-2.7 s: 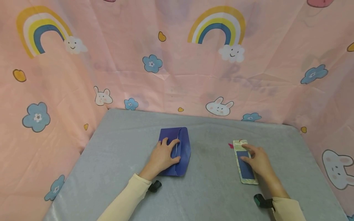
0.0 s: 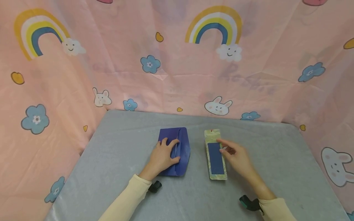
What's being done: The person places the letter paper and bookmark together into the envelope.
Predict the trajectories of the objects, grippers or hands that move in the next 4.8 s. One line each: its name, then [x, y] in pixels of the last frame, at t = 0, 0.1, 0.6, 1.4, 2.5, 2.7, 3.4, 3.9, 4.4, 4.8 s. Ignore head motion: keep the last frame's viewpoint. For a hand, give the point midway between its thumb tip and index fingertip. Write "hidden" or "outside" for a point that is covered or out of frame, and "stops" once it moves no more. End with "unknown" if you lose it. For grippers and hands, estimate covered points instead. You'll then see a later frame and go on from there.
green letter paper with blue bookmark: [215, 155] [213, 155] [201, 154] [193, 156] [191, 154] [190, 153] [189, 150] [187, 150] stops
right hand: [223, 145] [220, 145] [208, 144] [200, 146] [198, 143] [197, 143] [196, 140] [194, 140] stops

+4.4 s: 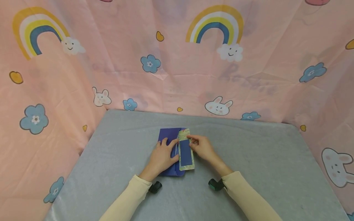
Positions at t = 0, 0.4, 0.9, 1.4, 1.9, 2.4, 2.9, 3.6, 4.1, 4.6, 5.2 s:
green letter paper with blue bookmark: [186, 150] [185, 150] [184, 150] [182, 150] [181, 151] stops
right hand: [193, 140] [193, 140] [191, 141] [189, 141] [187, 142] stops

